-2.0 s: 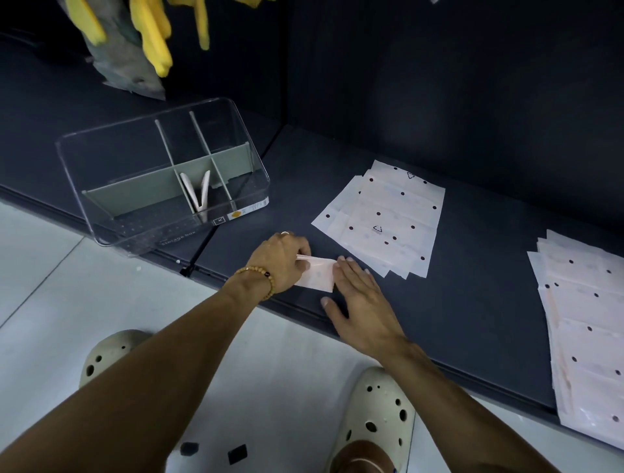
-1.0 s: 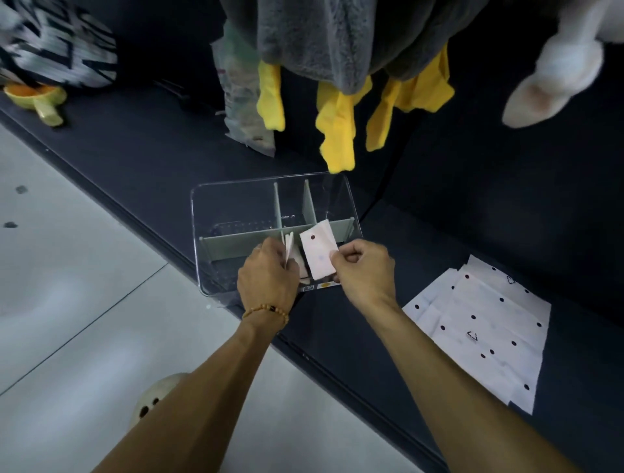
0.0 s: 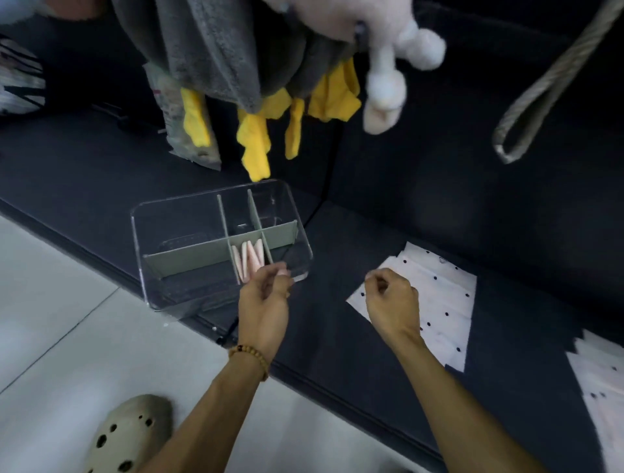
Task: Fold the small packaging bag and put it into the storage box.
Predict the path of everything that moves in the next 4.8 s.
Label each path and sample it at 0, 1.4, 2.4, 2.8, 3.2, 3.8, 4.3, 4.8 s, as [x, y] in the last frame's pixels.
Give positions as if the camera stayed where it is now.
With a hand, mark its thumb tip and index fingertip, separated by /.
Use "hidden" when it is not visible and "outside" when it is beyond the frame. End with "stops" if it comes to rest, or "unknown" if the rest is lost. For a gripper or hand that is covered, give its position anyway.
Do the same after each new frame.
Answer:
small pink polka-dot plastic bag: [439, 300] [374, 352] [368, 361] [371, 362] [373, 358] [372, 363] [372, 352] [363, 365]
left hand: [283, 270]/[290, 264] [340, 350]/[337, 368] [335, 333]/[318, 333] [356, 375]/[359, 346] [347, 380]/[355, 349] [346, 376]/[350, 364] [347, 361]/[347, 356] [336, 344]/[317, 347]
right hand: [372, 276]/[362, 279] [396, 391]/[382, 385] [404, 361]/[416, 383] [405, 359]/[416, 375] [355, 408]/[358, 364] [402, 396]/[394, 391] [398, 389]/[406, 380] [407, 355]/[407, 358]

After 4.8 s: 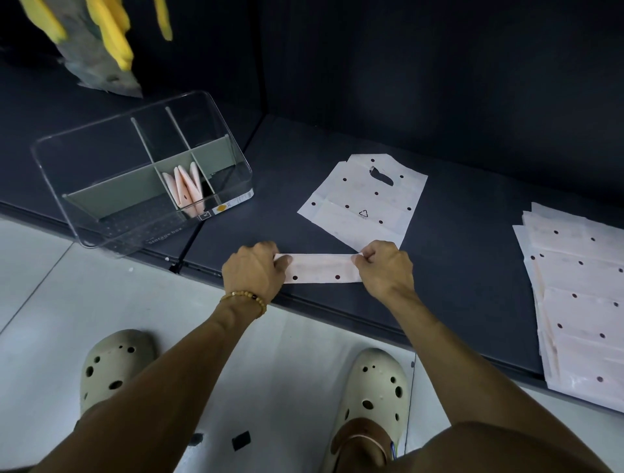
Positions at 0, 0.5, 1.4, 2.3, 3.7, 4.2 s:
small pink polka-dot plastic bag: [319, 268] [315, 269] [315, 269] [307, 258] [324, 259] [317, 256]
left hand: [288, 253]/[272, 259] [293, 278]/[304, 253] [298, 308]/[297, 267] [301, 259]/[293, 271] [310, 264]/[321, 242] [308, 245]/[308, 223]
right hand: [358, 252]/[360, 255] [336, 263]/[340, 250] [331, 292]/[330, 273] [322, 258]/[322, 264] [324, 285]/[333, 248] [323, 286]/[332, 248]

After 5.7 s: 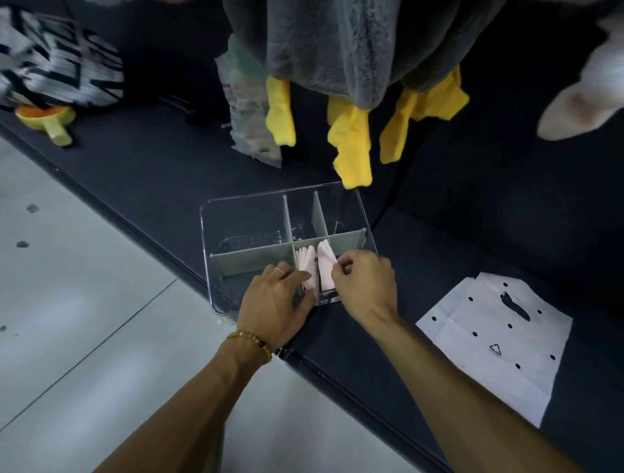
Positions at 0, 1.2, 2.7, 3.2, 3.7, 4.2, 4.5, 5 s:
small pink polka-dot plastic bag: [504, 339] [506, 332] [410, 376] [415, 377] [414, 374] [413, 379] [413, 372] [408, 388]
left hand: [314, 289]/[308, 275] [469, 349]/[471, 333] [375, 364]/[355, 360] [382, 398]/[390, 365] [383, 407]/[390, 373] [389, 401]/[393, 372] [392, 402]/[396, 373] [365, 367]/[353, 387]
right hand: [340, 263]/[334, 269] [517, 378]/[510, 365] [453, 378]/[467, 399] [446, 372]/[467, 392] [402, 406]/[402, 372] [444, 432]/[442, 413] [446, 409]/[444, 400] [440, 389]/[448, 394]

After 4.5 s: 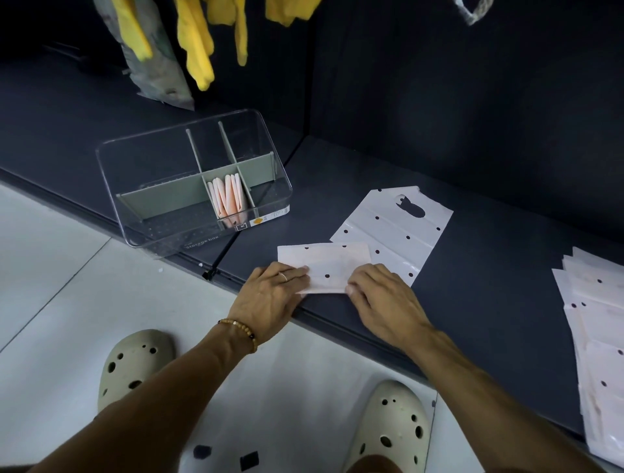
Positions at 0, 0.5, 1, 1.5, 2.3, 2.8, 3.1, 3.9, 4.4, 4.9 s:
small pink polka-dot plastic bag: [325, 268] [321, 282] [319, 279] [309, 280] [314, 285] [317, 270] [316, 272] [322, 269] [332, 274] [340, 285]
left hand: [306, 294]/[312, 273] [284, 272]/[270, 287] [285, 262]/[272, 270] [287, 295]/[297, 270] [293, 325]/[292, 291] [313, 285]/[298, 297] [304, 272]/[300, 276] [316, 263]/[306, 265] [322, 270]/[325, 258] [339, 275]/[349, 256]
right hand: [350, 290]/[351, 285] [348, 277]/[354, 280] [351, 264]/[361, 270] [320, 279]/[317, 256] [338, 309]/[341, 286] [325, 290]/[322, 291] [332, 278]/[328, 284] [334, 275]/[333, 278] [352, 259]/[347, 260] [331, 306]/[348, 268]

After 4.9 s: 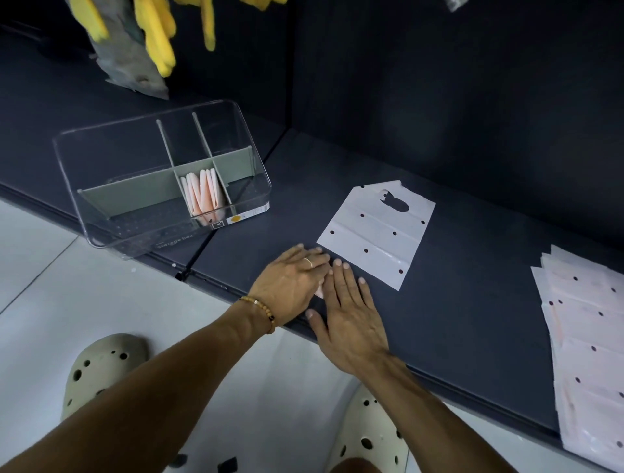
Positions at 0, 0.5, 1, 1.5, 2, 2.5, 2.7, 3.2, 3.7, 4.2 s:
small pink polka-dot plastic bag: [322, 286] [308, 272] [312, 278] [249, 226] [219, 167] [198, 177] [196, 181] [203, 183] [192, 187] [205, 189]
left hand: [320, 275]/[331, 256] [290, 265]/[298, 240] [302, 260]/[304, 257] [240, 217]/[233, 211] [207, 201]/[196, 207] [190, 198]/[184, 182] [183, 199]/[180, 186] [186, 198]/[187, 176] [183, 201]/[183, 182] [277, 208]/[284, 199]
right hand: [312, 307]/[330, 268] [311, 307]/[331, 268] [310, 307]/[329, 266] [268, 215]/[264, 217] [246, 180]/[241, 178] [227, 186]/[225, 187] [221, 187]/[220, 190] [221, 182]/[224, 196] [202, 185]/[204, 195] [360, 226]/[365, 218]

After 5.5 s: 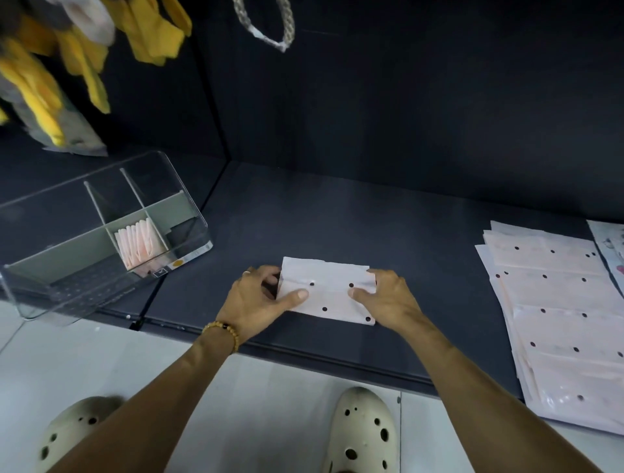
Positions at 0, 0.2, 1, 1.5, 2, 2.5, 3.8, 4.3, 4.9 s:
small pink polka-dot plastic bag: [327, 290] [327, 290] [327, 286] [327, 287] [326, 282] [325, 296] [323, 297] [320, 307] [301, 295]
left hand: [302, 288]/[289, 277] [284, 289]/[276, 288] [315, 300]/[319, 269] [313, 300]/[318, 269] [318, 312]/[322, 288] [293, 286]/[284, 291] [294, 306]/[297, 292] [300, 355]/[288, 328] [299, 336]/[299, 333]
right hand: [350, 287]/[354, 285] [348, 285]/[360, 281] [368, 285]/[374, 281] [358, 311]/[351, 286] [351, 305]/[350, 305] [354, 289]/[356, 288] [320, 323]/[327, 283] [338, 332]/[333, 309] [319, 348]/[310, 325]

